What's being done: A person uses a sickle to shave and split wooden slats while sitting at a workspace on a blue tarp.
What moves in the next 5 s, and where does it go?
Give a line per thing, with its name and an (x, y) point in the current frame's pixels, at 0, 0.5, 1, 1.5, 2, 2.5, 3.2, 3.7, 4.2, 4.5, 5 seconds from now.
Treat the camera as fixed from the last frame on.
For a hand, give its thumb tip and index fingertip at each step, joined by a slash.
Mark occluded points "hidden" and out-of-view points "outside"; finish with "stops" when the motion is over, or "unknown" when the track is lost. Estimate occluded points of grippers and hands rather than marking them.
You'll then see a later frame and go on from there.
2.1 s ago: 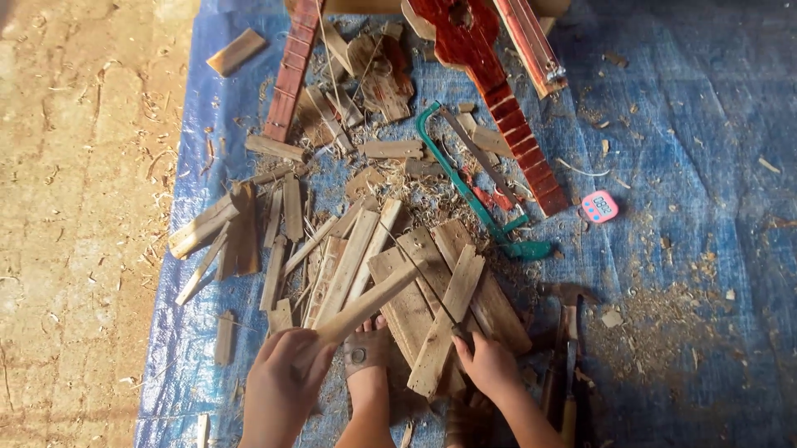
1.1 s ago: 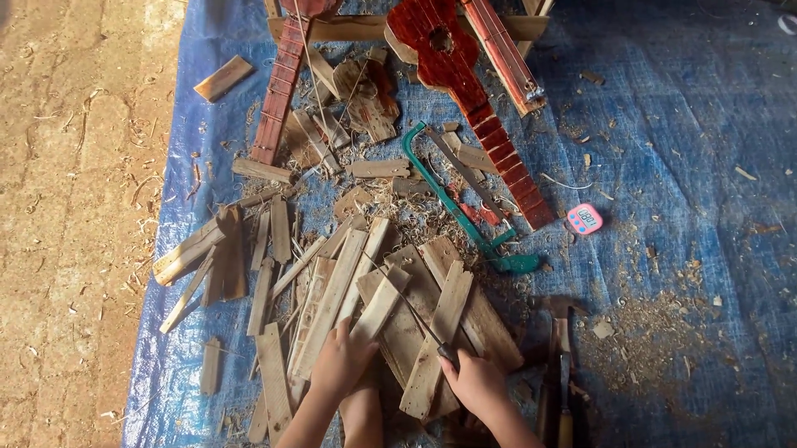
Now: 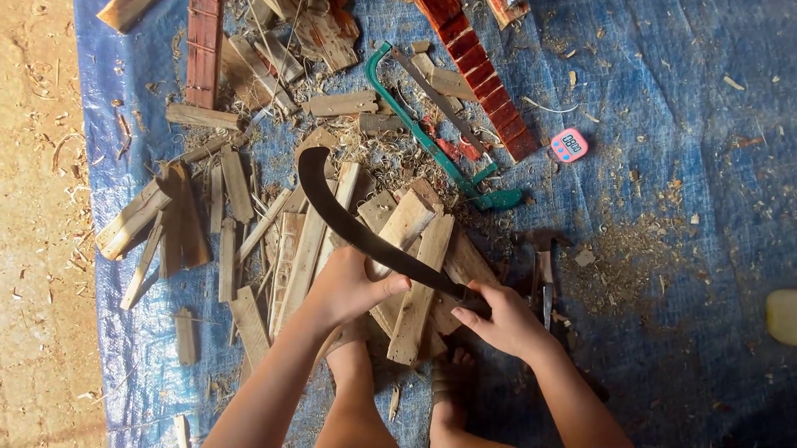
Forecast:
long-handled curved sickle: (423, 274) (431, 265) (428, 250) (423, 267) (432, 272) (430, 275) (419, 275) (419, 273) (429, 255) (418, 267) (422, 267)
long pale wooden slat: (374, 255) (376, 252) (355, 257) (353, 285) (353, 299) (348, 296) (341, 301) (340, 300) (337, 320) (341, 297) (333, 316)
left hand: (410, 285)/(377, 279) (410, 267)/(366, 276) (398, 229)/(370, 257) (409, 262)/(376, 269) (406, 283)/(402, 258) (400, 264)/(374, 269) (396, 256)/(376, 261) (390, 246)/(373, 262) (392, 232)/(379, 260) (389, 240)/(373, 258) (386, 244)/(374, 272)
right hand: (455, 310)/(465, 303) (464, 299)/(486, 287) (443, 277)/(474, 275) (447, 304)/(463, 290) (457, 312)/(471, 300) (452, 308)/(472, 298) (442, 312)/(452, 301) (436, 303)/(454, 294) (444, 287)/(468, 280) (439, 302)/(449, 294) (439, 298)/(460, 289)

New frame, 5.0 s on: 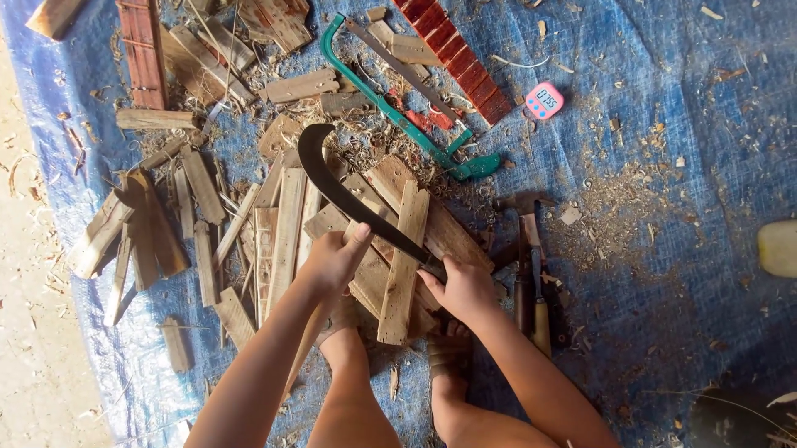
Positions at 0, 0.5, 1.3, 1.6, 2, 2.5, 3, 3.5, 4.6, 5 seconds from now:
long-handled curved sickle: (403, 244) (412, 232) (450, 232) (423, 250) (379, 300) (382, 296) (396, 295) (402, 288) (399, 295) (409, 286)
long pale wooden slat: (319, 305) (319, 296) (286, 217) (304, 242) (294, 262) (306, 288) (321, 298) (323, 297) stops
left hand: (363, 226)/(355, 256) (372, 234)/(355, 264) (241, 231)/(276, 203) (201, 282)/(239, 235) (160, 281)/(192, 294) (210, 326)/(252, 325) (270, 362)/(269, 360) (274, 366)/(273, 362) (287, 374)/(282, 367) (271, 363)/(270, 361)
right hand: (424, 274)/(445, 261) (431, 274)/(450, 277) (457, 271)/(457, 299) (442, 294)/(447, 313) (407, 327)/(415, 343) (411, 321)/(420, 339) (419, 328)/(430, 341) (423, 317)/(438, 342) (425, 329)/(441, 346) (427, 317)/(440, 333)

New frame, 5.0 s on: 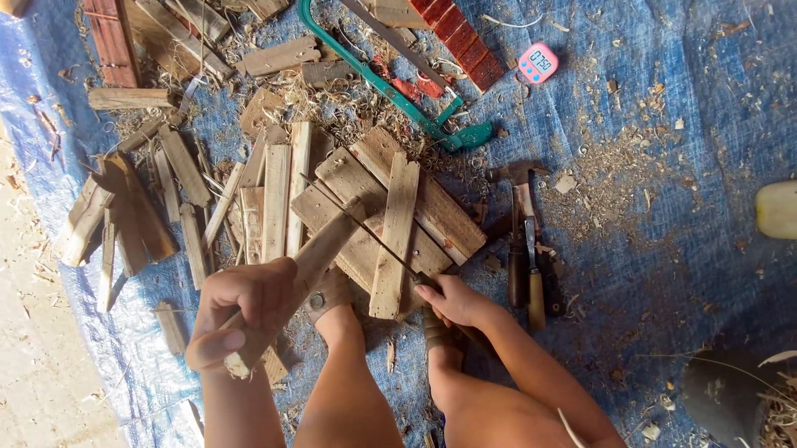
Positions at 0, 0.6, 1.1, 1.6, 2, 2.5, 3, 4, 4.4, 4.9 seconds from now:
long-handled curved sickle: (398, 259) (394, 266) (391, 278) (399, 237) (409, 239) (407, 233) (399, 228) (399, 241) (381, 268) (389, 268)
long pale wooden slat: (306, 268) (269, 268) (301, 257) (302, 243) (307, 241) (307, 247) (304, 241) (303, 241) (305, 244) (312, 245)
left hand: (246, 336)/(248, 334) (211, 306)/(184, 294) (277, 298)/(250, 307) (285, 279)/(257, 290) (292, 281)/(264, 295) (293, 283)/(265, 298) (282, 282)/(254, 293) (280, 283)/(251, 290) (298, 280)/(272, 286) (310, 287)/(277, 293)
right hand: (418, 288)/(432, 304) (416, 297)/(425, 305) (413, 306)/(423, 313) (416, 275)/(427, 293) (420, 269)/(434, 290) (423, 263)/(436, 285) (411, 257)/(425, 279) (418, 268)/(431, 287) (410, 294)/(425, 303) (425, 292)/(432, 304)

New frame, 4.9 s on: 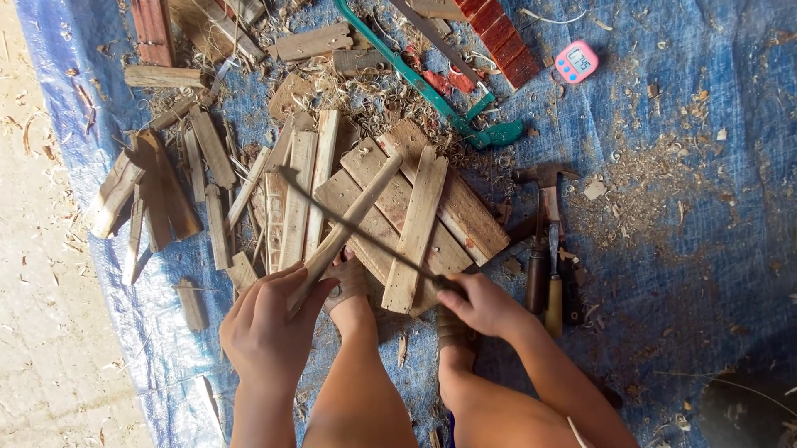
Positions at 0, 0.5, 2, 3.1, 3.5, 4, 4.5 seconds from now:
long-handled curved sickle: (408, 264) (442, 254) (468, 239) (494, 237) (495, 244) stops
long pale wooden slat: (337, 236) (342, 240) (259, 244) (263, 233) stops
flat wooden slat with notched end: (415, 230) (415, 230) (415, 230) (421, 224) (402, 217) (411, 199) (410, 195)
left hand: (333, 278)/(300, 282) (336, 282)/(304, 282) (196, 294)/(202, 309) (410, 298)/(388, 276) (378, 288)/(359, 277) (368, 266)/(361, 247) (375, 250)/(360, 240)
right hand: (443, 291)/(450, 303) (452, 277)/(460, 293) (477, 279)/(486, 300) (485, 280)/(501, 308) (490, 291)/(498, 304) (484, 293)/(495, 292) (493, 297)/(497, 306)

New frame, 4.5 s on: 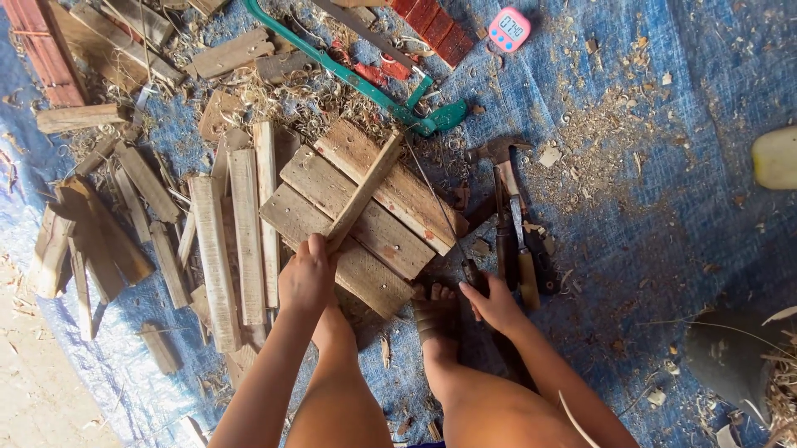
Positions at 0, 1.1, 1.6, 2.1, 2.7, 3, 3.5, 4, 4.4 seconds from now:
long-handled curved sickle: (453, 231) (443, 213) (443, 194) (435, 206) (445, 204) (443, 208) (454, 211) (502, 168) (444, 212)
flat wooden slat with notched end: (364, 194) (365, 201) (372, 193) (373, 202) (374, 199) (376, 203) (383, 208) (383, 203) (379, 211)
left hand: (339, 257)/(320, 250) (335, 258)/(319, 244) (330, 254)/(321, 242) (338, 257)/(325, 246) (334, 260)/(326, 248) (337, 262)/(327, 248) (348, 269)/(342, 260) (339, 270)/(337, 260) (340, 272)/(333, 255)
right hand: (463, 283)/(469, 291) (458, 236)/(464, 263) (472, 224)/(473, 253) (451, 232)/(449, 269) (463, 238)/(467, 265) (456, 241)/(471, 255) (465, 235)/(491, 230) (493, 221)/(489, 236) (459, 241)/(469, 254)

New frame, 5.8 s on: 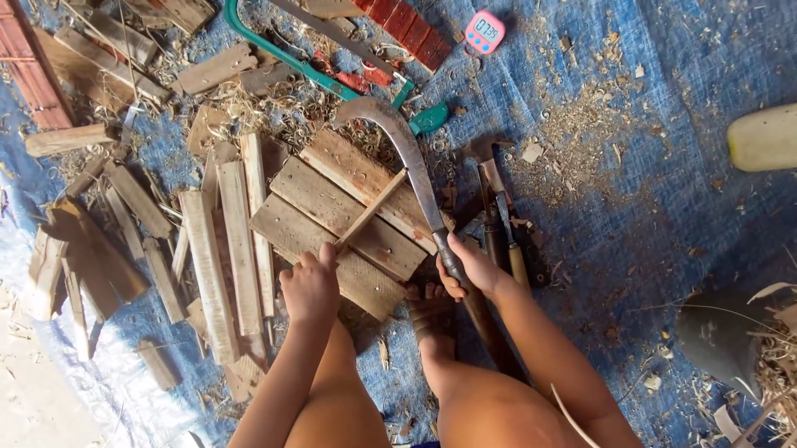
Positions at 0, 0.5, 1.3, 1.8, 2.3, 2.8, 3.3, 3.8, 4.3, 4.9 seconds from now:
long-handled curved sickle: (430, 209) (448, 187) (461, 178) (432, 214) (434, 214) (440, 212) (460, 185) (436, 214) (460, 182) (432, 210)
right hand: (444, 235)/(440, 275) (457, 231)/(464, 261) (468, 222)/(466, 248) (446, 242)/(452, 268) (446, 239)/(452, 271) (459, 240)/(484, 243) (465, 236)/(475, 243) (447, 247)/(469, 253) (469, 227)/(478, 226) (445, 235)/(452, 269)

